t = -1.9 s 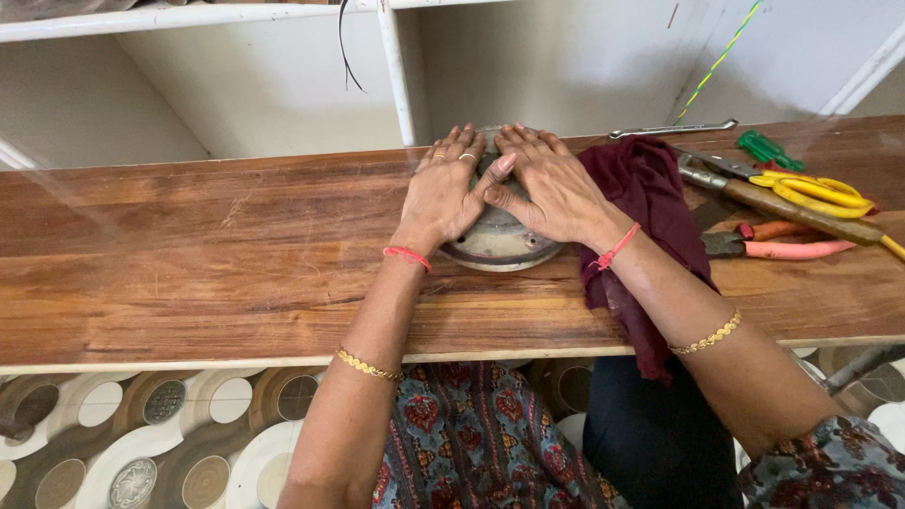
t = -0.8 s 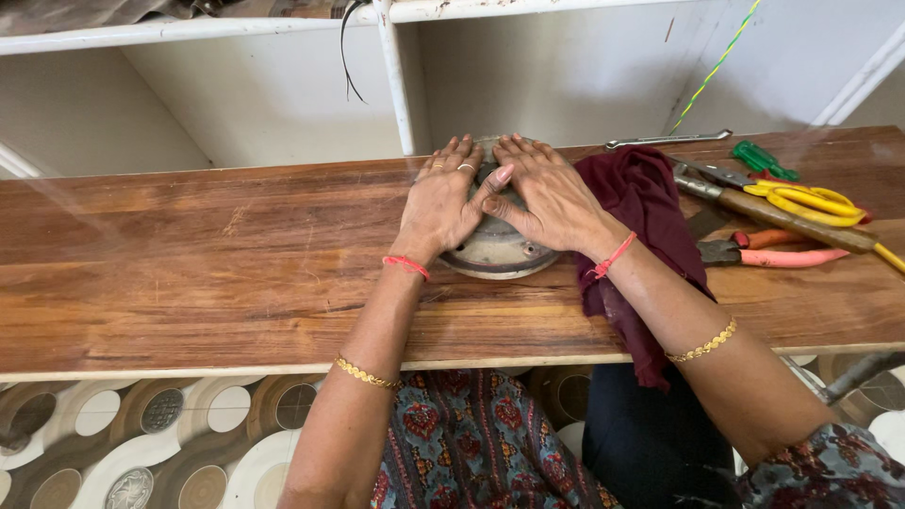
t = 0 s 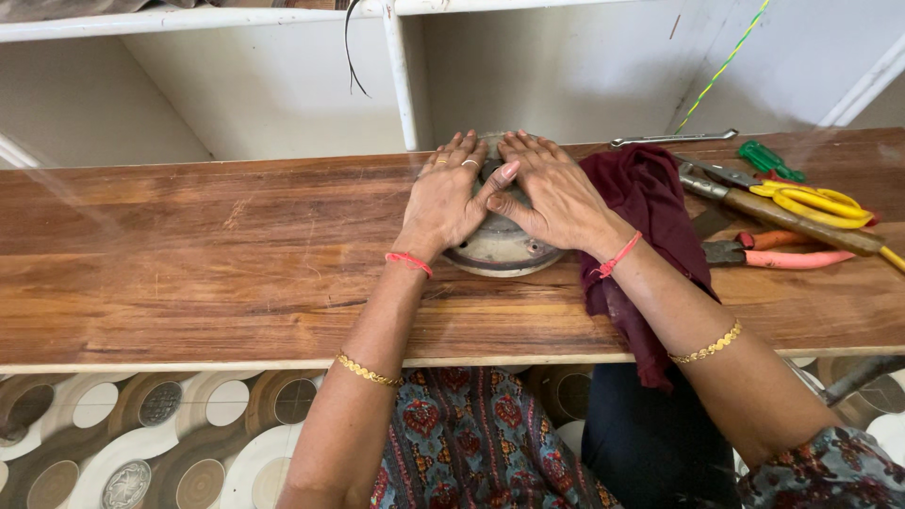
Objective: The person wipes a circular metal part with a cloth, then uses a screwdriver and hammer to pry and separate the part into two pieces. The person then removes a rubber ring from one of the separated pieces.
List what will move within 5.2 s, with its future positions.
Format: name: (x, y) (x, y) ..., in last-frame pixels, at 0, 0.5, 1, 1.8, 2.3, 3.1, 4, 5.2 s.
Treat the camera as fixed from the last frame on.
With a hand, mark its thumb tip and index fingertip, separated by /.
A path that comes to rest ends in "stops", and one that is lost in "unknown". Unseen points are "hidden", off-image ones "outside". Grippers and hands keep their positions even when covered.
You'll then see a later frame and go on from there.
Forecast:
maroon cloth: (648, 230) (648, 230) (648, 230) (648, 230) (648, 230) (648, 230) (668, 204) (589, 257)
left hand: (515, 175)/(480, 142) (513, 174)/(480, 143) (513, 174)/(480, 143) (512, 174)/(479, 144) (511, 174)/(480, 143) (481, 179)/(485, 154) (478, 174)/(483, 159) (457, 155)/(455, 163)
right hand: (489, 204)/(509, 141) (488, 205)/(508, 141) (488, 207)/(508, 141) (488, 206)/(508, 141) (489, 206)/(508, 141) (571, 143)/(523, 131) (682, 130)/(691, 67) (531, 196)/(538, 158)

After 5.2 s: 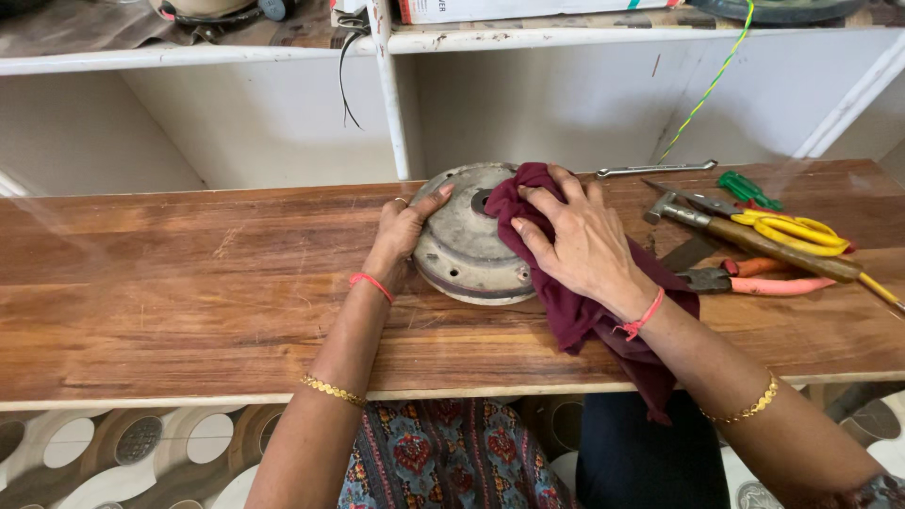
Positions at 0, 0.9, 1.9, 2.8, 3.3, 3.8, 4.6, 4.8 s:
maroon cloth: (573, 290) (589, 293) (595, 276) (595, 276) (595, 276) (606, 287) (539, 241) (561, 269)
left hand: (447, 189)/(446, 196) (447, 189)/(438, 206) (474, 189)/(473, 177) (468, 194)/(466, 175) (469, 194)/(468, 176) (454, 192)/(449, 166) (451, 199)/(428, 199) (454, 205)/(441, 192)
right hand: (518, 229)/(525, 194) (522, 227)/(531, 190) (496, 190)/(495, 182) (481, 193)/(482, 183) (479, 193)/(485, 189) (559, 201)/(588, 163) (511, 238)/(506, 203) (525, 227)/(517, 207)

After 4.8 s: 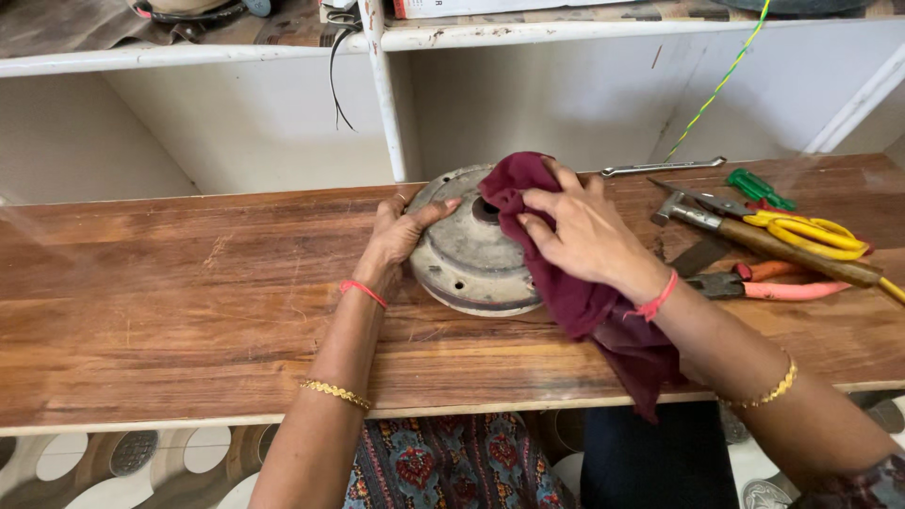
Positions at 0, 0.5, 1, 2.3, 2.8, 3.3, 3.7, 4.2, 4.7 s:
maroon cloth: (577, 283) (569, 235) (583, 284) (539, 297) (565, 318) (621, 213) (610, 251) (616, 286) (611, 287)
left hand: (454, 205)/(439, 189) (452, 205)/(446, 193) (456, 207)/(446, 186) (424, 204)/(436, 193) (426, 196)/(442, 192) (422, 198)/(431, 195) (423, 195)/(419, 199) (427, 192)/(422, 190) (429, 194)/(428, 187)
right hand: (529, 227)/(520, 205) (495, 188)/(469, 179) (567, 257)/(538, 239) (482, 274)/(442, 244) (546, 277)/(513, 256) (600, 124)/(571, 80) (561, 186)/(521, 175) (613, 273)/(583, 240) (602, 233)/(570, 214)

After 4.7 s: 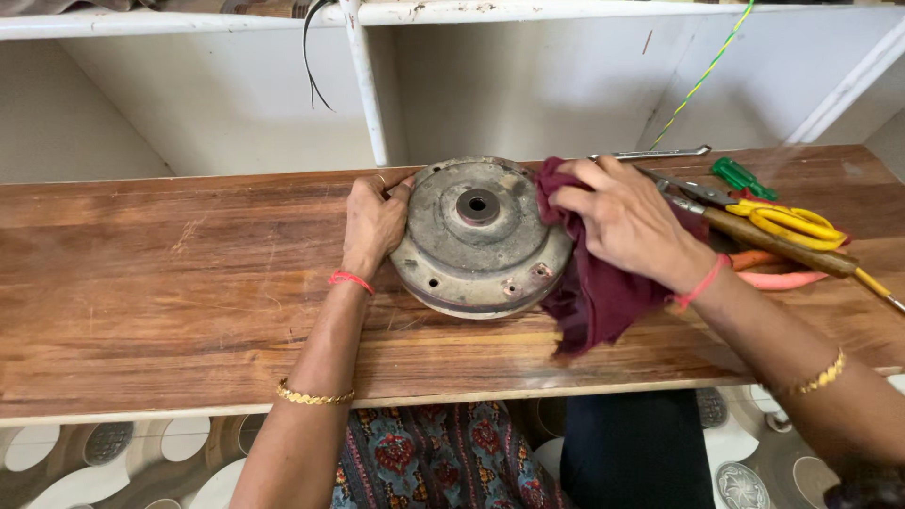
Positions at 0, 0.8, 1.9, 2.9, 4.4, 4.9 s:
round gray metal housing: (478, 236) (483, 235) (455, 231) (458, 239) (467, 232) (466, 236)
maroon cloth: (597, 271) (617, 284) (562, 276) (550, 281) (593, 315) (624, 205)
left hand: (410, 177)/(408, 170) (403, 188)/(397, 178) (410, 158)/(414, 171) (398, 174)/(407, 193) (405, 182)/(413, 167) (399, 187)/(411, 176)
right hand: (588, 216)/(556, 197) (595, 277)/(577, 246) (504, 216)/(479, 186) (469, 221)/(429, 204) (588, 285)/(543, 270) (631, 135)/(595, 118)

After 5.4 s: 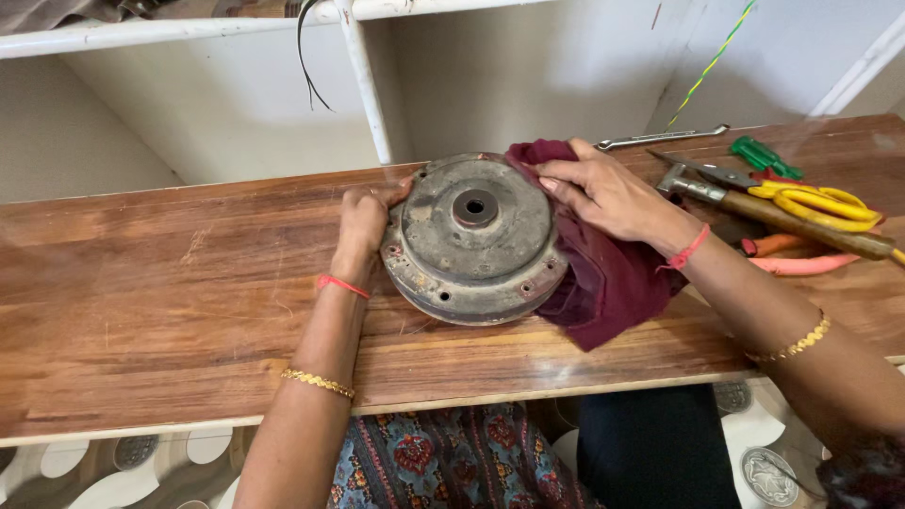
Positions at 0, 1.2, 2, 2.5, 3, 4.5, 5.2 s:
maroon cloth: (601, 257) (626, 164) (541, 234) (510, 163) (536, 232) (544, 244) (477, 174)
left hand: (400, 188)/(413, 193) (409, 184)/(420, 184) (412, 185)/(427, 202) (411, 185)/(418, 193) (408, 185)/(413, 185) (409, 192)/(418, 182) (325, 194)/(391, 181)
right hand: (554, 189)/(542, 176) (720, 3)/(711, 5) (532, 292)/(527, 185) (510, 193)/(490, 142) (531, 277)/(530, 210) (534, 283)/(535, 233) (388, 207)/(388, 188)

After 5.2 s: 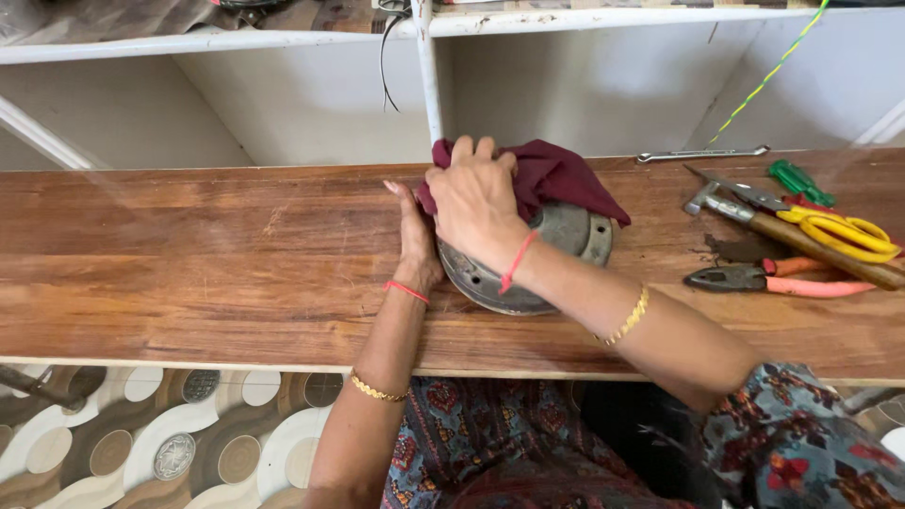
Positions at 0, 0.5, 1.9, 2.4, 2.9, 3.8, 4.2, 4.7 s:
maroon cloth: (526, 177) (515, 219) (514, 183) (609, 199) (610, 245) (608, 193) (560, 245) (552, 159)
left hand: (389, 184)/(444, 175) (378, 192)/(460, 180) (444, 203)/(452, 229) (445, 201)/(444, 199) (445, 200)/(446, 199) (449, 205)/(451, 196) (443, 211)/(461, 195) (397, 204)/(461, 191)
right hand: (447, 201)/(448, 184) (479, 285)/(455, 252) (463, 195)/(477, 169) (586, 181)/(599, 164) (603, 282)/(624, 244) (603, 226)/(616, 197) (543, 311)/(528, 278) (486, 163)/(493, 152)

